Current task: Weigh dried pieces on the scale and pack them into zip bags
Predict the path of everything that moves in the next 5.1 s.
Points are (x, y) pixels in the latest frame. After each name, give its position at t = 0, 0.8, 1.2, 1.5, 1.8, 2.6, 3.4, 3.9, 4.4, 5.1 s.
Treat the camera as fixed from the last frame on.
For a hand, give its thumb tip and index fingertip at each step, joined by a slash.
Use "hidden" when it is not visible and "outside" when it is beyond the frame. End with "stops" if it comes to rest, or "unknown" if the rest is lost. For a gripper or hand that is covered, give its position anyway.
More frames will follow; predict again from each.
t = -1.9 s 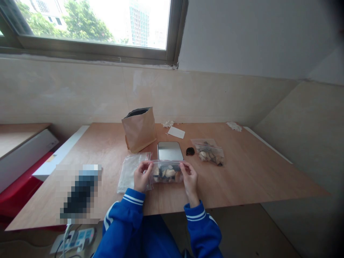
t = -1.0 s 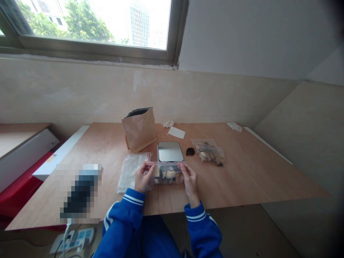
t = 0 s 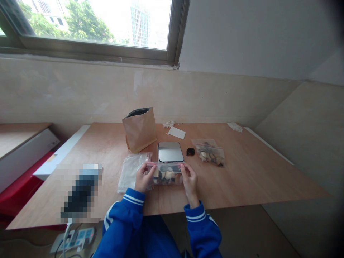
zip bag of pale and dark dried pieces: (168, 174) (166, 176) (166, 177) (166, 177) (166, 178) (165, 179) (162, 177) (160, 174) (155, 174) (216, 167)
left hand: (156, 166)/(155, 166) (157, 167)/(157, 166) (159, 167)/(159, 167) (159, 167)/(158, 166) (161, 168)/(161, 168) (163, 170)/(163, 171) (162, 169)/(162, 169) (153, 162)/(157, 168) (139, 159)/(150, 162) (138, 152)/(133, 147)
right hand: (182, 165)/(179, 165) (178, 166)/(176, 165) (174, 168)/(173, 168) (174, 168)/(173, 168) (172, 169)/(170, 170) (167, 171)/(166, 171) (164, 169)/(164, 170) (164, 166)/(164, 168) (172, 161)/(165, 166) (228, 150)/(226, 157)

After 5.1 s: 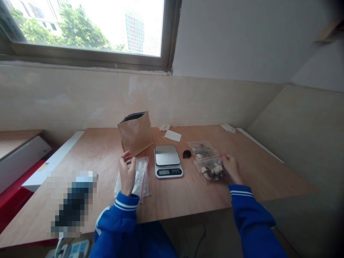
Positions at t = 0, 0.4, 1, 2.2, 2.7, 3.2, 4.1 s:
brown kraft paper pouch: (137, 134) (136, 134) (141, 144) (142, 153) (142, 153) (142, 151) (142, 148)
round dark dried piece: (187, 154) (187, 154) (186, 153) (165, 155) stops
left hand: (135, 157)/(130, 152) (136, 151)/(125, 144) (131, 154)/(129, 149) stops
right hand: (222, 152)/(221, 159) (207, 159)/(211, 156) (188, 154)/(184, 152) (136, 160)/(131, 158) unknown

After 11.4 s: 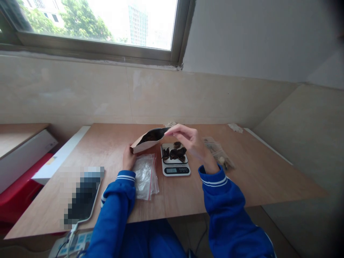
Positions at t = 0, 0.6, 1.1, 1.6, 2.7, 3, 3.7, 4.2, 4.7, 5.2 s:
brown kraft paper pouch: (149, 140) (144, 131) stops
clear zip bag with red seal: (145, 176) (145, 176) (145, 176) (141, 172) (154, 155) (154, 154) (159, 161) (156, 158) stops
round dark dried piece: (174, 154) (174, 154) (174, 154) (174, 154) (174, 154) (174, 154) (174, 154) (174, 154) (177, 151) (182, 147)
curled dark dried pieces: (182, 154) (182, 154) (182, 154) (182, 154) (183, 152) (185, 153) (168, 154) (157, 161) stops
left hand: (137, 151)/(136, 145) (137, 150)/(134, 146) (140, 163)/(135, 164) (152, 177)/(147, 179) (146, 152)/(143, 163) (148, 151)/(146, 161) (154, 153)/(154, 163) (148, 154)/(148, 165) stops
right hand: (173, 132)/(164, 134) (188, 139)/(180, 140) (193, 166)/(187, 166) (161, 178)/(156, 180) (180, 154)/(180, 146) (184, 155)/(182, 150) (164, 159)/(161, 151) (174, 143)/(172, 140) (174, 151)/(173, 145) (181, 146)/(180, 144)

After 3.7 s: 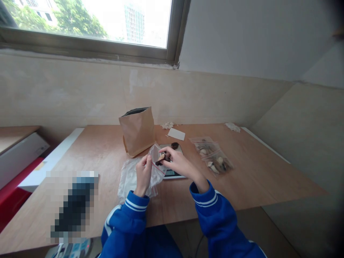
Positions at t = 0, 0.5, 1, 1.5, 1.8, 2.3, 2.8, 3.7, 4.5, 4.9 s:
clear zip bag with red seal: (155, 165) (151, 162) (151, 162) (150, 162) (150, 162) (150, 164) stops
round dark dried piece: (171, 155) (171, 155) (175, 152) (180, 149) (185, 146) (158, 147) (152, 158) hidden hidden hidden
bunch of dark dried pieces: (163, 155) (163, 155) (163, 155) (163, 155) (163, 155) hidden hidden (163, 153) (159, 148) (149, 164)
curled dark dried pieces: (164, 157) (153, 165) (152, 166) (152, 166) (152, 166) (152, 166) (151, 166) hidden hidden hidden
left hand: (150, 156)/(150, 166) (144, 157)/(144, 168) (143, 158)/(143, 169) (142, 158)/(142, 169) (142, 159)/(143, 169) (142, 159)/(144, 169) (142, 158)/(143, 168) (140, 158)/(141, 169) (139, 159)/(142, 169) (141, 162)/(145, 170)
right hand: (160, 162)/(157, 154) (172, 144)/(169, 141) (172, 152)/(170, 146) (179, 147)/(177, 145) (182, 143)/(183, 145) (152, 143)/(151, 142) (151, 145)/(149, 143) (160, 154)/(158, 146) (155, 148)/(156, 142) (151, 167)/(150, 165)

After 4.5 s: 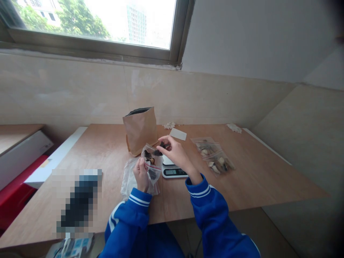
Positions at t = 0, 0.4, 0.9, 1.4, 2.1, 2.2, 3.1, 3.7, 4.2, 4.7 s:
clear zip bag with red seal: (152, 163) (152, 163) (151, 158) (164, 171) (169, 175) stops
bunch of dark dried pieces: (162, 147) (152, 162) (154, 161) (175, 172) (177, 176) stops
left hand: (143, 158)/(145, 167) (144, 160)/(148, 168) (142, 161)/(148, 168) (145, 160)/(148, 156) (153, 164)/(156, 167) (152, 163)/(155, 167) (154, 166)/(153, 167) stops
right hand: (158, 147)/(159, 142) (154, 166)/(153, 163) (155, 171)/(161, 150) (179, 163)/(172, 163) (187, 164)/(179, 164) (187, 165)/(179, 165) (187, 166)/(181, 167) (188, 167)/(182, 171) (183, 168)/(180, 167) (183, 167)/(181, 167)

